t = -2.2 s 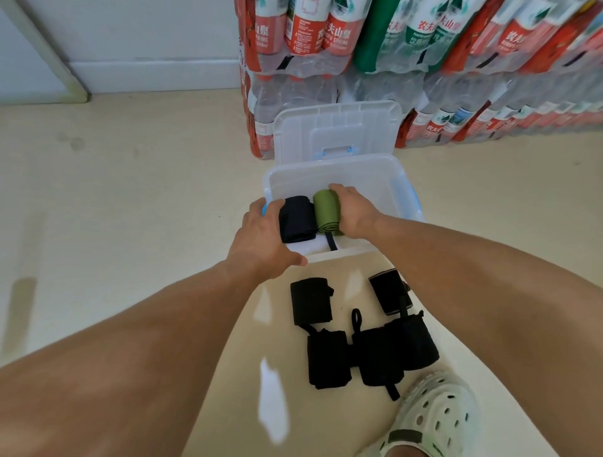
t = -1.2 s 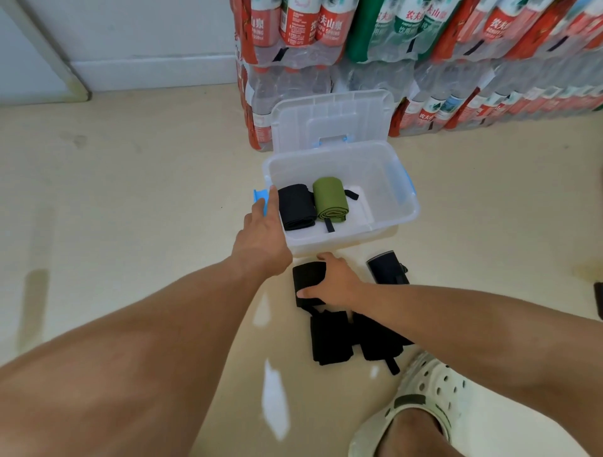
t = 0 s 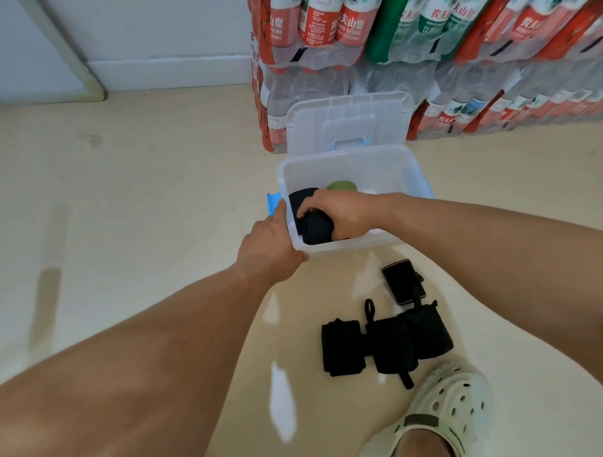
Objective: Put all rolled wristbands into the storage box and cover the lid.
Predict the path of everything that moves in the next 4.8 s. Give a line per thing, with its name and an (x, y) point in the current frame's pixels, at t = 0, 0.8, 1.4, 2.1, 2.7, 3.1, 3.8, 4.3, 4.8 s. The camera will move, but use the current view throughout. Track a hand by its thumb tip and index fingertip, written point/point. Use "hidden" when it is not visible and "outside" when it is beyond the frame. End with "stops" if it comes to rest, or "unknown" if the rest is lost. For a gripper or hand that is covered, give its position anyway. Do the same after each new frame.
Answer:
black rolled wristband: (317, 226) (319, 236) hidden hidden hidden (330, 233) stops
black rolled wristband: (429, 331) (429, 331) (429, 331) (429, 331) (463, 292) (466, 151) (371, 196) stops
left hand: (306, 254)/(279, 197) (315, 256)/(289, 182) (369, 266)/(365, 202) (362, 269)/(364, 210) (368, 268)/(365, 207) (356, 253)/(336, 197) (335, 241)/(308, 193) (334, 243)/(310, 195) (343, 250)/(320, 196)
right hand: (335, 236)/(302, 219) (309, 240)/(305, 228) (472, 230)/(466, 226) (393, 290)/(416, 266) (446, 306)/(460, 284) (447, 174)/(467, 144) (380, 199)/(384, 194) (394, 201)/(392, 193) (395, 189)/(388, 182)

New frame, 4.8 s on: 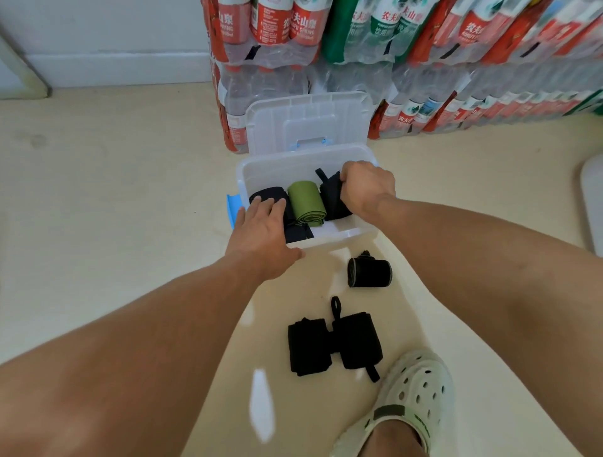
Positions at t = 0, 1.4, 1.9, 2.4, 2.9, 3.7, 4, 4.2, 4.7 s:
black rolled wristband: (334, 196) hidden (332, 180) (332, 180) (331, 195) (340, 192) stops
black rolled wristband: (357, 340) (353, 197) (319, 217) (316, 222) (323, 223) stops
black rolled wristband: (310, 346) (310, 346) (310, 346) (310, 346) (310, 346) (310, 346) (307, 345) (303, 343) (352, 212)
left hand: (304, 248)/(279, 195) (291, 258)/(265, 189) (292, 246)/(260, 190) (297, 249)/(262, 191) (303, 247)/(272, 189) (299, 262)/(304, 213) (296, 259)/(298, 210) (295, 257)/(296, 209) (283, 247)/(279, 203)
right hand: (355, 186)/(348, 180) (352, 214)/(348, 188) (337, 232)/(323, 205) (323, 232)/(316, 213) (324, 201)/(321, 189) (318, 321)/(326, 298) (295, 355)/(317, 327) (296, 359)/(310, 324) (358, 229)/(347, 197)

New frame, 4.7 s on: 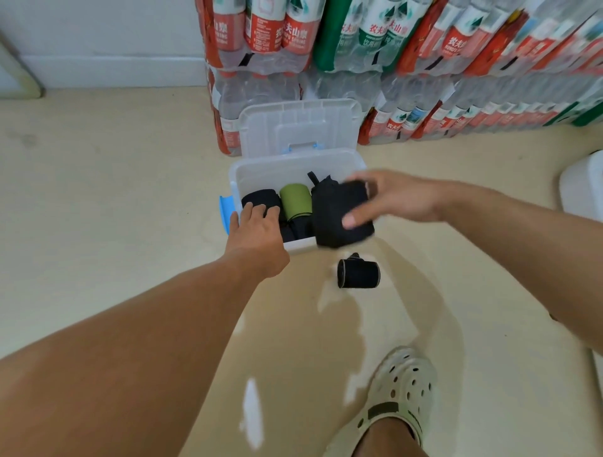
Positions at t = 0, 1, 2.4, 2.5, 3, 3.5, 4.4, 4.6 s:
black rolled wristband: (341, 214) (355, 221) (345, 219) stops
black rolled wristband with light trim: (359, 273) (359, 273) (359, 273) (359, 273) (350, 279) (429, 180) (271, 194) (271, 194)
left hand: (275, 249)/(272, 205) (277, 254)/(274, 218) (310, 261)/(311, 226) (309, 263)/(311, 228) (302, 267)/(299, 228) (285, 245)/(273, 202) (275, 252)/(241, 186) (269, 246)/(239, 177)
right hand: (347, 231)/(337, 200) (343, 227)/(338, 199) (402, 243)/(399, 237) (383, 282)/(380, 257) (355, 295)/(350, 271) (418, 190)/(442, 178) (285, 150)/(298, 157) (291, 121)/(285, 85)

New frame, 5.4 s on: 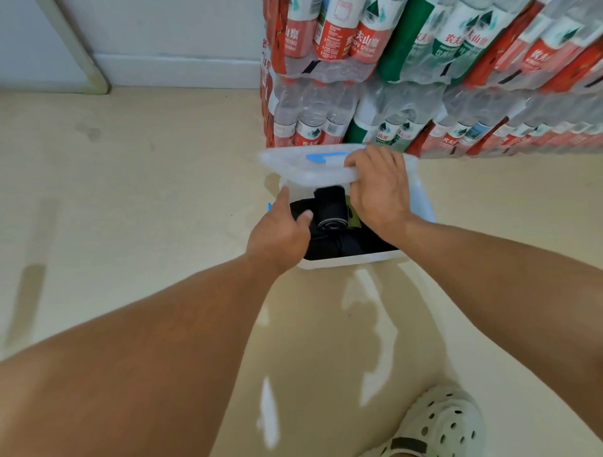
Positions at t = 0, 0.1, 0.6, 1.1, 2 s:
translucent lid with blue handle: (334, 164) (338, 169) (352, 201) (351, 206) (316, 200)
clear storage box with blue latches: (352, 219) (352, 219) (352, 219) (353, 235) (318, 226)
left hand: (309, 211)/(288, 184) (296, 207)/(293, 189) (291, 217)/(277, 200) (294, 232)/(271, 196) (255, 208)/(225, 199)
right hand: (363, 184)/(350, 168) (362, 197)/(351, 182) (334, 252)/(344, 231) (411, 188)/(416, 191) (376, 183)/(387, 185)

